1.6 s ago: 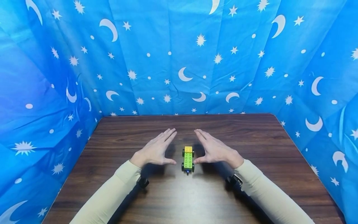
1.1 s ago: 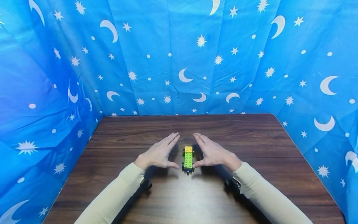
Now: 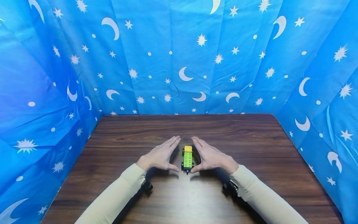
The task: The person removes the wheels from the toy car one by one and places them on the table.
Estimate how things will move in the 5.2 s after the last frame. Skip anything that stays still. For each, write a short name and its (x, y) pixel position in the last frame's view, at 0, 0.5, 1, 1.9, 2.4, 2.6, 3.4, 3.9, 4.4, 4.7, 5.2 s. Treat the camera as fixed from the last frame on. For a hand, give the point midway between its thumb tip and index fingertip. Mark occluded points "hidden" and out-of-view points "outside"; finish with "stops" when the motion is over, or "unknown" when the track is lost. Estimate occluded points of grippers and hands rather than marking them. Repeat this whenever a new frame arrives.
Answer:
right hand: (194, 153) (193, 155) (192, 158) stops

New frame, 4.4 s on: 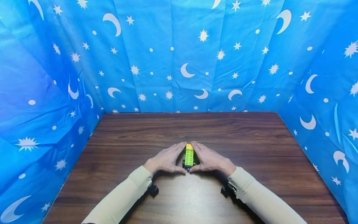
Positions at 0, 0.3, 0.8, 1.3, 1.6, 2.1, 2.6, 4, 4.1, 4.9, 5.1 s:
green and yellow toy block car: (189, 157) (189, 157) (188, 158) (189, 157) (188, 157) (188, 155) (187, 153) (187, 148) (187, 148) (186, 143) (187, 143)
left hand: (189, 157) (189, 156) (189, 155) (189, 155) (189, 154) (188, 153) (188, 151) (187, 147) (187, 147) (187, 142) (187, 142)
right hand: (193, 156) (193, 155) (192, 156) (191, 155) (191, 154) (191, 153) (191, 151) (191, 147) (191, 147) (191, 141) (191, 141)

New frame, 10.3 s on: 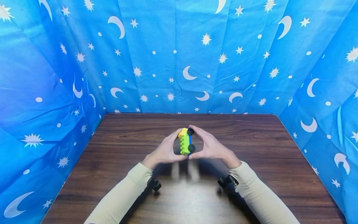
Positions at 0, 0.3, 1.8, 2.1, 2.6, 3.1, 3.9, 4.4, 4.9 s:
left hand: (189, 142) (189, 142) (192, 143) (191, 144) (190, 141) (190, 140) (190, 136) stops

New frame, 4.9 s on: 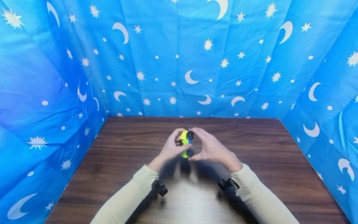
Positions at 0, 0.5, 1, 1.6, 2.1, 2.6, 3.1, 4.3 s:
right hand: (192, 144) (191, 146) (191, 145) (191, 144) (194, 144) (193, 137) (194, 134) (194, 134)

